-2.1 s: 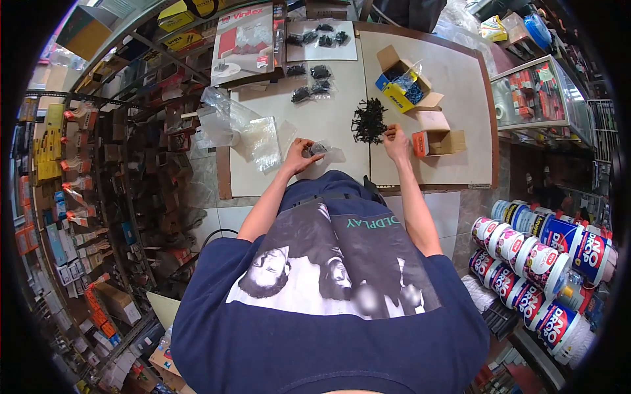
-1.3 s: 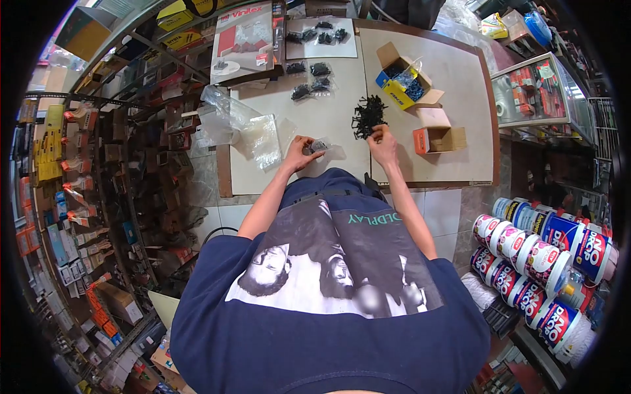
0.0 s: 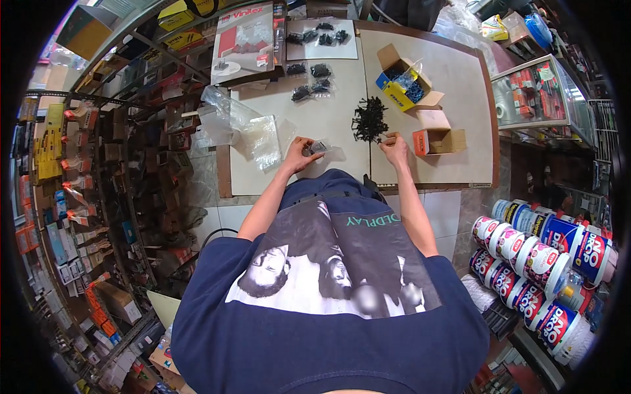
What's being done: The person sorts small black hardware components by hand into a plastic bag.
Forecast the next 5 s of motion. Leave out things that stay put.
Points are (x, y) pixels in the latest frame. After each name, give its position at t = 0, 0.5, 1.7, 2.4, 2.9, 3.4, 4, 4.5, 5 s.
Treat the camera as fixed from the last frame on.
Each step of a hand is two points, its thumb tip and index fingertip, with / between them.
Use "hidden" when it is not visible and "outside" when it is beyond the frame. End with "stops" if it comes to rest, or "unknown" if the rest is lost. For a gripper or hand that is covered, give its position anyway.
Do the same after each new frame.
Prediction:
small black screw: (383, 140) (338, 136) hidden hidden hidden hidden hidden hidden hidden
small black screw: hidden hidden (377, 145) (344, 135) hidden hidden hidden hidden hidden
small black screw: hidden hidden hidden hidden hidden (384, 150) (334, 140) hidden hidden
right hand: (380, 145)/(388, 137) (343, 141)/(348, 130) (380, 147)/(385, 140) (344, 138)/(349, 130) (375, 146)/(379, 138) (384, 151)/(386, 143) (335, 144)/(337, 135) (375, 141)/(380, 133) (381, 146)/(386, 137)

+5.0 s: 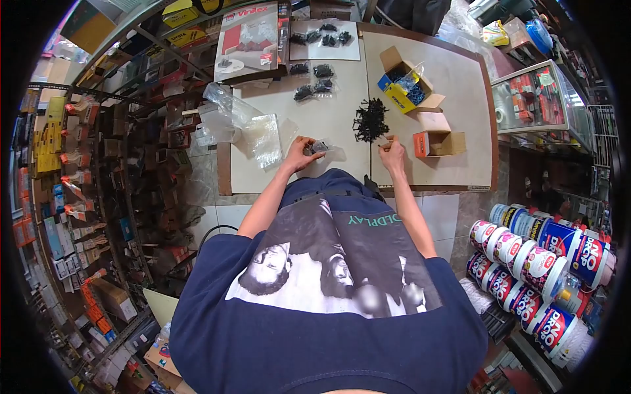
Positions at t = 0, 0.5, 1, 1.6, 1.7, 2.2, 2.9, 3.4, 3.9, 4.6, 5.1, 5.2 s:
small clear plastic bag of black screws: (318, 148) (318, 148) (317, 148) (318, 148) (318, 147) (318, 147) (336, 145) (345, 148) (341, 156) (317, 149) (305, 157) (307, 156)
small black screw: (381, 146) (341, 134) hidden hidden hidden hidden hidden hidden hidden hidden hidden hidden
small black screw: hidden hidden hidden hidden (380, 135) (331, 140) hidden hidden hidden hidden hidden hidden
left hand: (324, 155)/(314, 143) (323, 155)/(314, 143) (323, 155)/(315, 143) (323, 155)/(315, 143) (323, 155)/(315, 143) (324, 155)/(315, 143) (336, 153)/(332, 142) (336, 147)/(339, 141) (340, 155)/(335, 151) (315, 149)/(312, 145) (298, 155)/(297, 150) (298, 153)/(296, 146)
right hand: (381, 147)/(387, 138) (344, 139)/(348, 127) (369, 137)/(376, 130) (378, 137)/(382, 130) (380, 137)/(384, 131) (338, 140)/(339, 132) (345, 141)/(343, 139) (352, 149)/(349, 141) (343, 159)/(341, 151) (321, 155)/(323, 152) (310, 159)/(314, 159) (312, 160)/(317, 159)

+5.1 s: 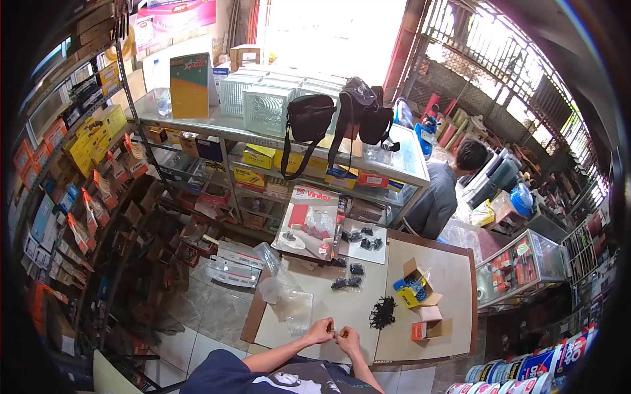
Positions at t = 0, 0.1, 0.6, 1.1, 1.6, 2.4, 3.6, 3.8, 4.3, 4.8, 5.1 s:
small clear plastic bag of black screws: (335, 334) (336, 333) (336, 332) (345, 327) (352, 327) (357, 324) (365, 314) (378, 316) (377, 309) (373, 310) (361, 320)
left hand: (331, 332)/(331, 328) (331, 330)/(330, 325) (333, 330)/(329, 327) (342, 327)/(341, 323) (347, 339)/(345, 313) (367, 330)/(355, 328) (374, 323)/(372, 312) (378, 325)/(377, 315) (378, 318)/(375, 306) (372, 318)/(365, 300) (358, 328)/(355, 319)
right hand: (337, 336)/(341, 336) (338, 337)/(342, 337) (344, 332)/(348, 331) (347, 332)/(351, 329) (355, 322)/(351, 319) (385, 303)/(378, 299) (398, 305)/(395, 297) (379, 320)/(382, 304) (379, 316)/(380, 303) (377, 317)/(378, 305) (366, 326)/(366, 315)

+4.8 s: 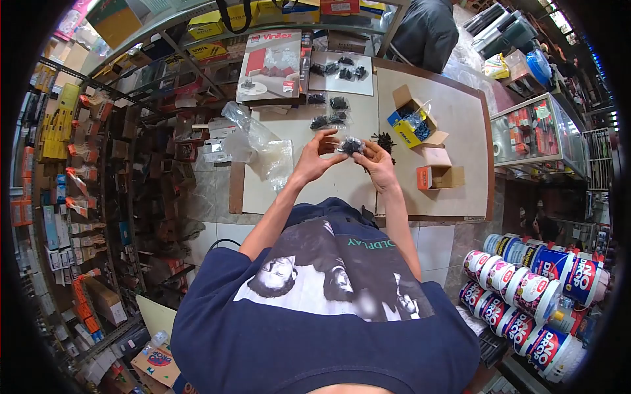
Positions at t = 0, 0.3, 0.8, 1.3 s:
small clear plastic bag of black screws: (349, 147) (342, 162) (328, 170) (299, 119)
left hand: (347, 157)/(337, 134) (338, 173)/(336, 162) (323, 177)/(320, 168) (305, 141)/(291, 127)
right hand: (356, 156)/(358, 140) (348, 170)/(349, 156) (331, 176)/(335, 165) (327, 156)/(329, 153)

